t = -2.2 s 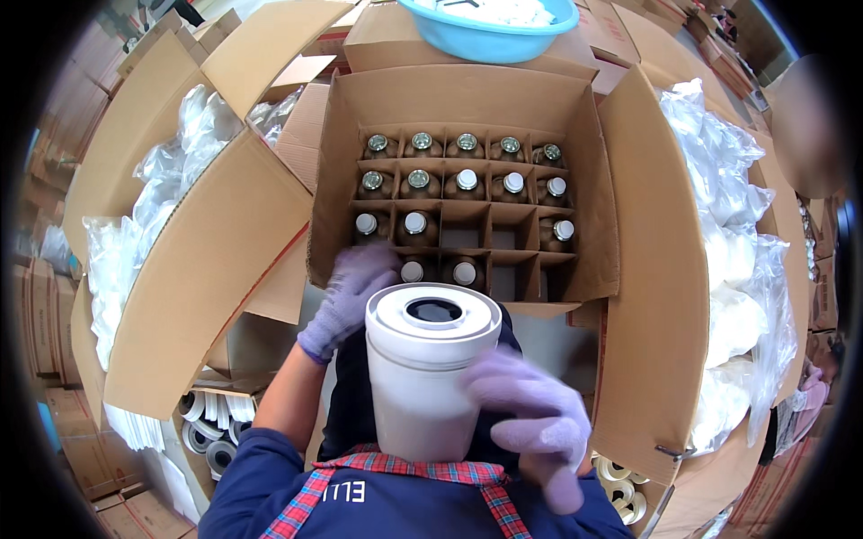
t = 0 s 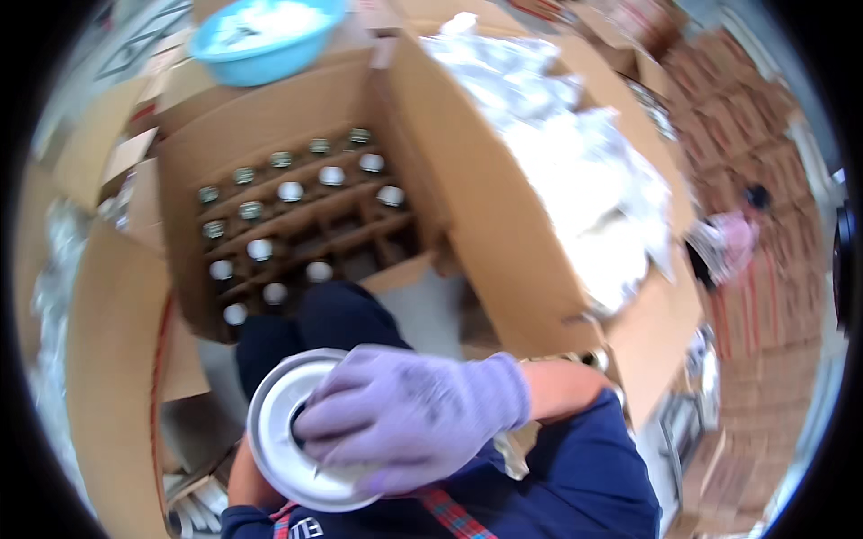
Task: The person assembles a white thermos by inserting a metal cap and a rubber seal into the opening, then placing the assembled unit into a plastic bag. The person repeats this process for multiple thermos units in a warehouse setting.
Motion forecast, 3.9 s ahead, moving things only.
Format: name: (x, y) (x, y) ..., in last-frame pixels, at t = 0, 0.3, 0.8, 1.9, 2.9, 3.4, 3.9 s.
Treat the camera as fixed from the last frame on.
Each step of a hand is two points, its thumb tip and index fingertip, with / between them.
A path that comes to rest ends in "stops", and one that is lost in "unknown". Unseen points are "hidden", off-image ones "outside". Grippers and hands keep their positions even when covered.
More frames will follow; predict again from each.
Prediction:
white thermos with handle: (307, 438) (390, 432) (379, 449) (404, 438) (393, 431) (395, 422) (309, 349)
round white thermos base with black center: (318, 429) (420, 427) (426, 447) (464, 442) (443, 428) (454, 417) (281, 298)
metal tightening tool: (580, 319) (563, 393) (510, 524) (464, 416) (456, 423) (474, 397) hidden
left hand: (277, 310)/(294, 294) (341, 414)/(346, 409) (390, 395)/(383, 399) (371, 443)/(367, 431) (369, 456)/(348, 420) (392, 474)/(364, 418) (355, 428)/(353, 409)
right hand: (378, 458)/(333, 422) (558, 336)/(568, 296) (513, 486)/(505, 480) (460, 436)/(458, 428) (454, 439)/(460, 427) (467, 390)/(468, 425) (607, 309)/(620, 275)

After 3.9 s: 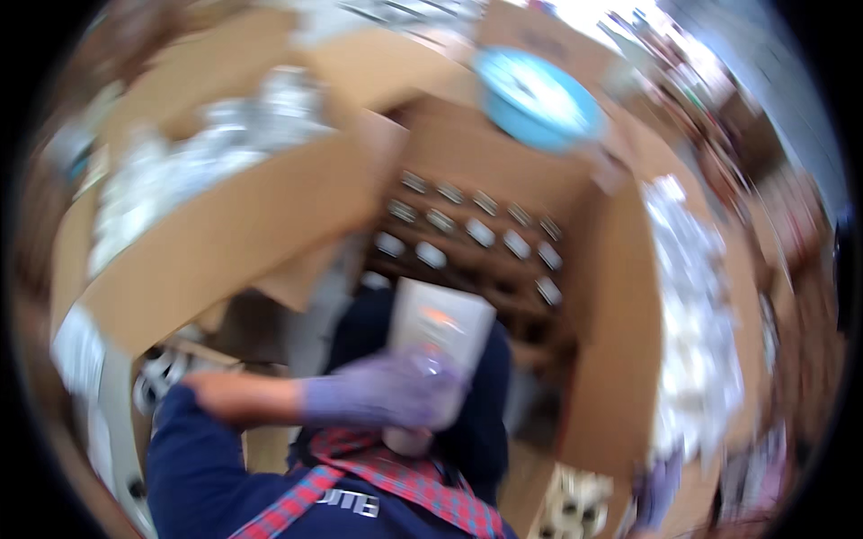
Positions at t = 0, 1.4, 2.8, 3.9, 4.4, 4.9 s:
white thermos with handle: (434, 348) (437, 339) (433, 387) (352, 371) (181, 143) (189, 178)
clear plastic bag: hidden (235, 176) (484, 238) (365, 320) (180, 111) (188, 169)
left hand: (423, 427)/(434, 413) (225, 189)/(231, 144) (428, 286)/(433, 231) (349, 319)/(338, 296) (166, 142)/(161, 143) (184, 214)/(186, 214)
right hand: (653, 456)/(675, 435) (454, 360)/(468, 328) (535, 237)/(537, 217) (513, 421)/(519, 399) (483, 377)/(483, 365) (490, 378)/(491, 371)

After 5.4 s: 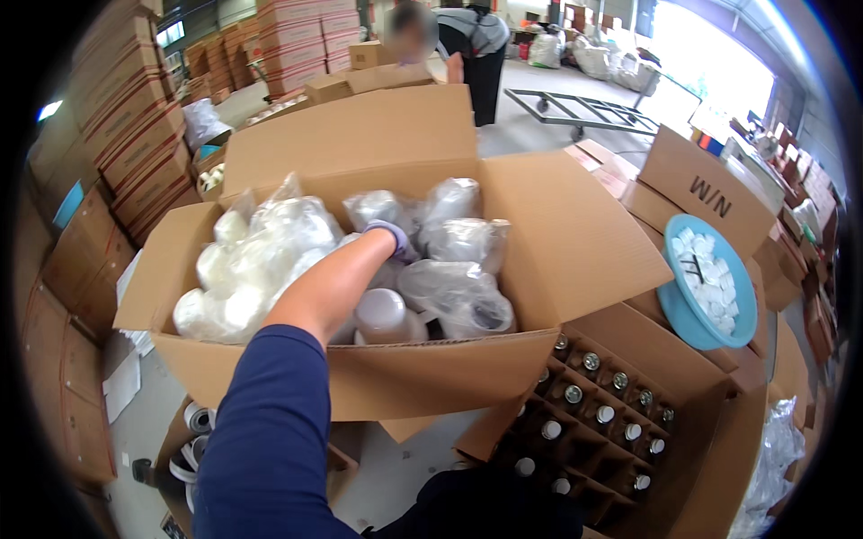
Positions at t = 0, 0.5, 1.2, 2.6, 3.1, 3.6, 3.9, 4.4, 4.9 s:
thermos shell wrapped in plastic: (384, 263) (392, 202) (459, 168) (652, 468) (650, 466) (648, 476) (634, 447) stops
white thermos with handle: (390, 331) (390, 331) (390, 331) hidden hidden (541, 315) (578, 531) outside (520, 537)
white thermos cup lid: (382, 313) (382, 313) (382, 313) hidden hidden (230, 379) hidden hidden hidden
left hand: (410, 255)/(399, 247) (404, 145)/(401, 142) (420, 125)/(421, 125) (409, 285)/(390, 271) (396, 319)/(394, 298) (316, 317)/(385, 115) outside outside/(563, 507) (521, 500)/(522, 505)
right hand: outside outside outside (666, 464)/(680, 452) (650, 476)/(680, 461) (609, 517)/(644, 500) outside/(669, 523) (555, 538)/(568, 516) (573, 463)/(582, 449)

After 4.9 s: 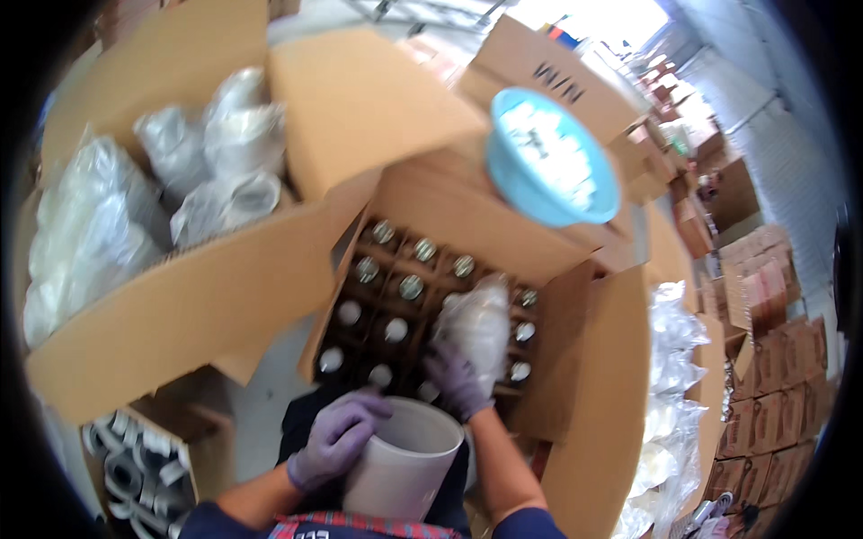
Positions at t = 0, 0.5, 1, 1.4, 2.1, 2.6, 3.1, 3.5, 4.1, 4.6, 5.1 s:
white thermos with handle: (402, 461) (418, 473) (418, 473) (418, 473) (458, 511) outside (470, 537) (487, 524) (478, 534) (480, 522) (460, 520)
white thermos cup lid: hidden hidden hidden hidden hidden outside outside hidden hidden hidden (379, 517)
silver glass thermos liner: (395, 331) (397, 329) (454, 318) (469, 399) hidden hidden hidden hidden hidden hidden hidden
left hand: (369, 428)/(374, 432) outside (371, 337)/(389, 326) (449, 438)/(439, 338) outside/(392, 505) outside/(451, 527) outside outside outside outside/(401, 509) (370, 516)/(391, 475)
right hand: (426, 361)/(432, 343) (390, 334)/(391, 323) (478, 368)/(523, 337) (497, 386)/(526, 313) (508, 503)/(508, 473) (485, 517)/(472, 503) (485, 515)/(472, 501) (486, 507)/(473, 492) (473, 507)/(459, 491) (511, 532)/(499, 516) (497, 530)/(487, 513)

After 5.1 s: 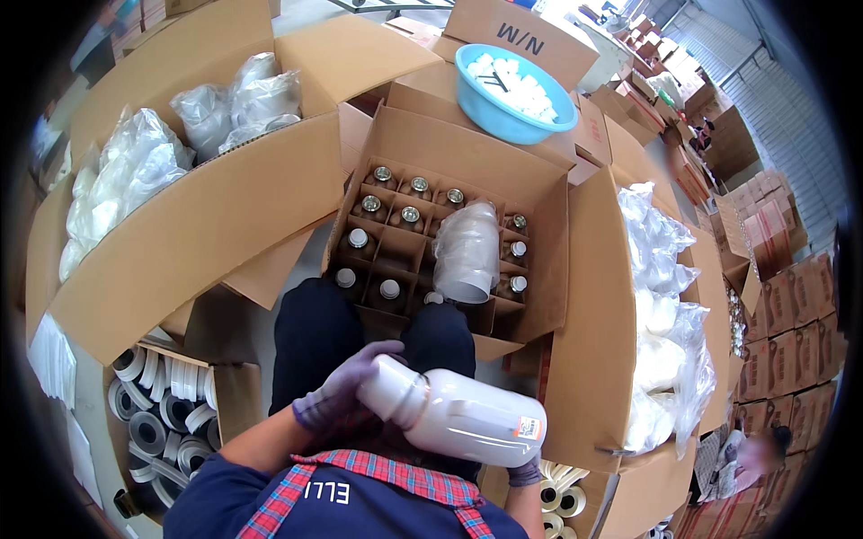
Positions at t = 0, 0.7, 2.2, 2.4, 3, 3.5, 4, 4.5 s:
white thermos with handle: (475, 420) (460, 363) (429, 361) (416, 365) (410, 394) stops
white thermos cup lid: (387, 387) (350, 395) hidden hidden (394, 452) (394, 452) (394, 452) hidden
round white thermos base with black center: hidden hidden hidden hidden hidden (359, 388) (414, 296) (402, 256)
left hand: (376, 372)/(397, 348) (361, 424)/(361, 409) (393, 345)/(384, 338) (403, 357)/(401, 324) (211, 425)/(204, 410) (333, 452)/(350, 450) (384, 343)/(371, 244) (418, 323)/(370, 219)
right hand: (512, 424)/(500, 412) (507, 359)/(506, 344) (412, 350)/(423, 350) (433, 356)/(434, 354) (537, 325)/(530, 303) (401, 396)/(414, 307) (403, 344)/(416, 273) (416, 292)/(432, 220)

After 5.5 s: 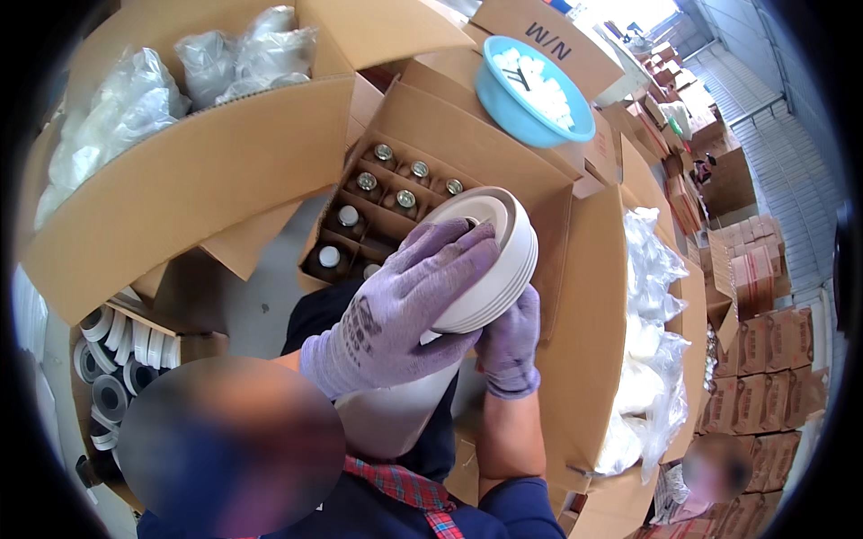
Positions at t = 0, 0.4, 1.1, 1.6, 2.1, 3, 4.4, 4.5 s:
metal tightening tool: (577, 472) (577, 472) (577, 472) (577, 472) (577, 472) (577, 472) (635, 465) (520, 489)
white thermos with handle: (398, 411) (398, 411) (414, 371) (420, 365) (427, 360) (425, 426) (377, 431) (376, 440)
round white thermos base with black center: (475, 261) (500, 245) (430, 307) (445, 299) (441, 297) (459, 358) (407, 442) (415, 454)
left hand: (465, 323)/(483, 230) (471, 300)/(509, 218) (408, 306)/(427, 292) (365, 269)/(375, 253) (388, 281)/(403, 277) (406, 313)/(436, 304) (421, 397)/(413, 401) (427, 406)/(419, 409)
right hand: (484, 279)/(477, 246) (518, 264)/(497, 251) (455, 331)/(443, 299) (469, 378)/(465, 324) (468, 344)/(478, 295) (448, 388)/(438, 353) (625, 487)/(630, 478) (558, 502)/(563, 491)

